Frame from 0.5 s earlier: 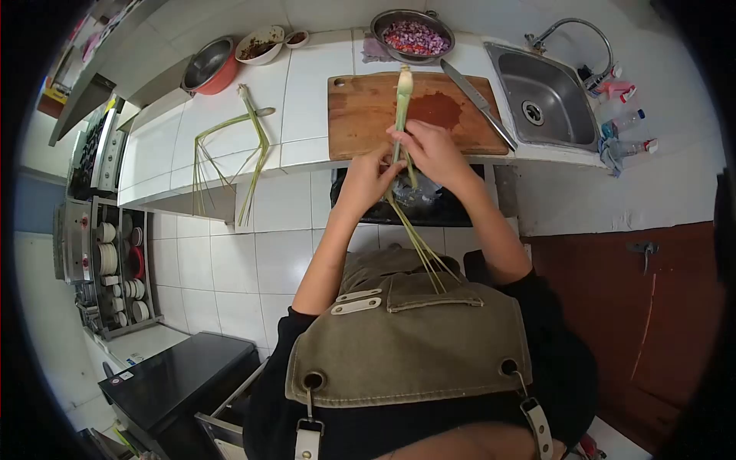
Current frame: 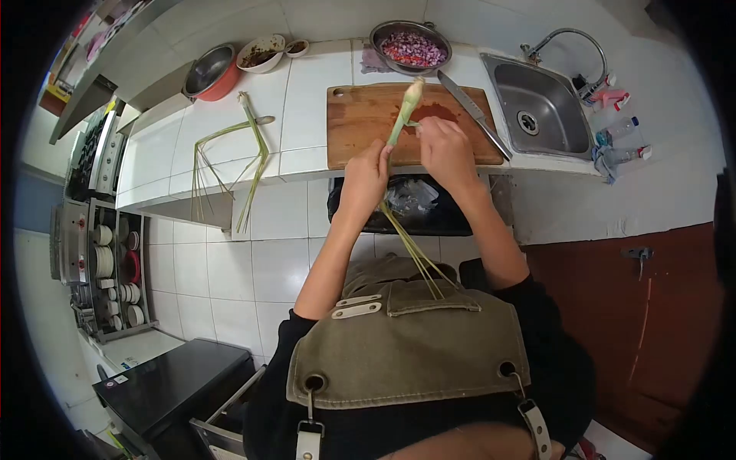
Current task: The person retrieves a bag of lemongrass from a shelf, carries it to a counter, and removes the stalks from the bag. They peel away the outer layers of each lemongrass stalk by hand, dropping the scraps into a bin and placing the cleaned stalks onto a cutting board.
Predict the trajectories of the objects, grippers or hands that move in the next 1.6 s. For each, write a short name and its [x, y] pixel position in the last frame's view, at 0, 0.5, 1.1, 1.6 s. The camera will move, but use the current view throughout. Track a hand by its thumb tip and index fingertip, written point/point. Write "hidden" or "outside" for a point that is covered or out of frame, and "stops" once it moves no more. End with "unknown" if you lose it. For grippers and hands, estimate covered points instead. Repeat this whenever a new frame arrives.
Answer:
lemongrass stalk with pale bulb: [383, 163] [334, 173] [330, 158] [385, 180]
strip of lemongrass outer leaf: [417, 127] [467, 145] hidden hidden
left hand: [390, 148]/[383, 154] [322, 147]/[325, 152] [313, 135]/[311, 132] [368, 164]/[362, 164]
right hand: [424, 130]/[425, 131] [470, 144]/[468, 144] [397, 196]/[396, 182] [387, 171]/[378, 172]

